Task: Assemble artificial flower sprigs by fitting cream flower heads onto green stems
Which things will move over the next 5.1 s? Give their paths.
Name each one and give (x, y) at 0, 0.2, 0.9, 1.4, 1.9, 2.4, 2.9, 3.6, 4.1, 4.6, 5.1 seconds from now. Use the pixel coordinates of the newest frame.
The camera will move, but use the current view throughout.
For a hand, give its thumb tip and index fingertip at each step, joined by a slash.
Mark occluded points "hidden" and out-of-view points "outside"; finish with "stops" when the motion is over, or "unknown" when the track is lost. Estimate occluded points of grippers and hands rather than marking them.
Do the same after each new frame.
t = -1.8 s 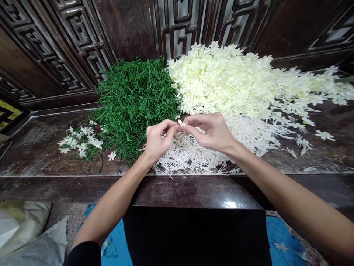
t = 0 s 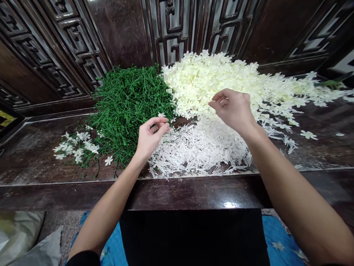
green stem sprig with cream flowers: (160, 120) (161, 121) (175, 127) (171, 127) (172, 127) (173, 126) (172, 122) (175, 125) stops
cream flower head: hidden hidden (182, 130) (178, 129) (178, 127) (178, 127) (177, 125) (177, 127) (178, 128) (181, 130) (183, 128)
left hand: (169, 125)/(168, 122) (169, 124)/(168, 122) (184, 136)/(181, 130) (178, 131)/(177, 126) (176, 129)/(173, 128) (175, 127)/(175, 124) (176, 127)/(176, 124) (178, 128)/(177, 125) (178, 131)/(177, 127) (181, 134)/(176, 130) (176, 127)/(174, 124)
right hand: (205, 104)/(210, 105) (202, 114)/(211, 115) (181, 130)/(181, 132) (179, 132)/(178, 129) (180, 132)/(180, 126) (179, 131)/(177, 129) (178, 130)/(178, 128) (178, 130)/(173, 131) (177, 130)/(177, 125) (174, 139)/(174, 132) (178, 131)/(179, 134)

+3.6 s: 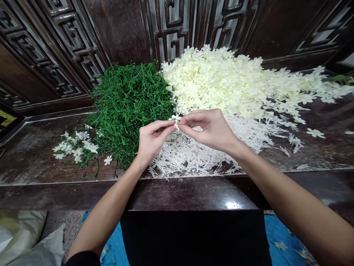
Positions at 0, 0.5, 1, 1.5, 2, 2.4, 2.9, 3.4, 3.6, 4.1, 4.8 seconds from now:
green stem sprig with cream flowers: (175, 123) (175, 124) (173, 125) (174, 125) (171, 126) (176, 126) (173, 126) (175, 130) stops
cream flower head: (177, 126) (178, 127) (181, 129) (183, 127) (180, 128) (181, 123) (186, 120) (181, 124) (179, 125) (179, 127) (178, 131)
left hand: (178, 127)/(177, 123) (178, 130)/(177, 126) (181, 133)/(176, 130) (175, 126)/(173, 123) (166, 119)/(169, 115) (185, 140)/(185, 125) (169, 124)/(172, 124) (174, 127)/(176, 126) (173, 128)/(176, 129) (174, 127)/(176, 132) (171, 130)/(177, 134)
right hand: (178, 129)/(173, 130) (177, 129)/(177, 124) (173, 139)/(174, 132) (178, 130)/(179, 134) (175, 134)/(175, 132) (175, 132)/(174, 129) (181, 124)/(181, 126) (179, 126)/(176, 132) (177, 127)/(175, 128) (179, 129)/(175, 136) (185, 130)/(179, 142)

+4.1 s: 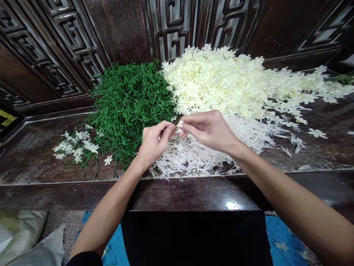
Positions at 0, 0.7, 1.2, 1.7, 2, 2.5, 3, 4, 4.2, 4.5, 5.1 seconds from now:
green stem sprig with cream flowers: (176, 132) (176, 131) (176, 129) (175, 131) (176, 132) (177, 128) (174, 127) (177, 126) (176, 125) (114, 99) (37, 110)
cream flower head: (180, 127) (179, 131) (180, 127) (178, 129) (179, 132) (180, 125) (179, 127) (181, 122) (180, 121) (103, 89) (18, 109)
left hand: (174, 127)/(177, 132) (171, 130)/(177, 134) (172, 128)/(176, 131) (173, 130)/(176, 134) (174, 131)/(176, 139) (174, 129)/(176, 129) (172, 126)/(176, 127) (176, 128)/(176, 130) (173, 125)/(174, 128) (104, 100)/(109, 101) (28, 118)/(37, 116)
right hand: (180, 129)/(176, 136) (186, 130)/(180, 142) (181, 129)/(176, 131) (186, 129)/(177, 138) (190, 130)/(172, 139) (180, 128)/(179, 135) (185, 132)/(181, 122) (177, 125)/(177, 124) (179, 121)/(179, 119) (189, 106)/(189, 110) (176, 147)/(176, 147)

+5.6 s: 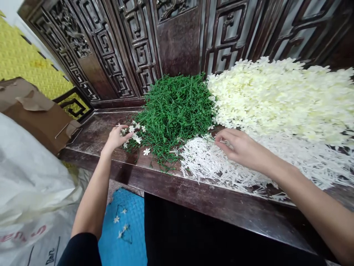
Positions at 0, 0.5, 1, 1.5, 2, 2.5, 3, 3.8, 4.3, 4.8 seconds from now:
left hand: (130, 133)/(127, 129) (94, 133)/(90, 132) (125, 140)/(130, 130) (97, 128)/(98, 122) (118, 135)/(119, 125) (93, 133)/(91, 127) (122, 128)/(122, 127) (132, 127)/(133, 122) (116, 118)/(115, 118) (88, 130)/(87, 130)
right hand: (216, 143)/(215, 145) (219, 138)/(220, 139) (224, 134)/(220, 130) (226, 132)/(222, 126) (226, 133)/(222, 125) (228, 133)/(224, 127) (226, 132)/(223, 127) (223, 133)/(220, 128) (224, 133)/(222, 128) (223, 134)/(219, 130)

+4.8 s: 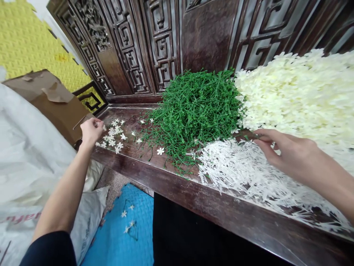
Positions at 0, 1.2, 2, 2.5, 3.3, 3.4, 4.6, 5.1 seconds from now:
green plastic stem: (251, 136) (251, 136) (252, 136) (250, 136) (249, 136) (249, 137) (277, 127) (267, 131)
left hand: (104, 123)/(102, 123) (126, 142)/(129, 139) (140, 129)/(139, 129) (125, 143)/(122, 141) (113, 120)/(106, 114) (112, 123)/(108, 116) (273, 125)/(257, 117) (271, 117)/(258, 128)
right hand: (258, 139)/(251, 134) (260, 139)/(254, 133) (259, 140)/(253, 134) (259, 140)/(252, 134) (258, 141)/(250, 134) (257, 141)/(250, 134) (276, 126)/(281, 126) (278, 120)/(271, 126)

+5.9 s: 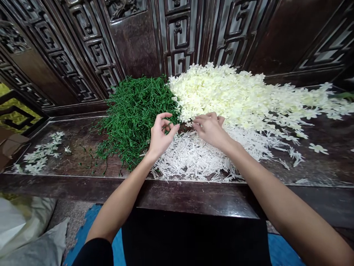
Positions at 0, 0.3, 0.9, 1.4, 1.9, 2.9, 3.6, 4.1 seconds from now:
green plastic stem: (171, 126) (180, 129) (179, 130) (180, 130) (180, 129) (172, 128) (177, 128) (181, 130)
cream flower head: hidden (185, 126) (183, 128) (183, 127) (183, 127) (176, 124) (181, 125) (184, 128)
left hand: (179, 126)/(174, 117) (185, 131)/(184, 128) (183, 127)/(182, 127) (184, 126)/(183, 127) (185, 126)/(183, 127) (176, 121)/(176, 121) (180, 125)/(179, 123) (185, 128)/(184, 127)
right hand: (193, 124)/(191, 128) (187, 126)/(188, 122) (184, 134)/(184, 121) (182, 134)/(184, 121) (182, 134)/(184, 122) (180, 146)/(178, 140) (186, 129)/(185, 124) (185, 129)/(188, 129)

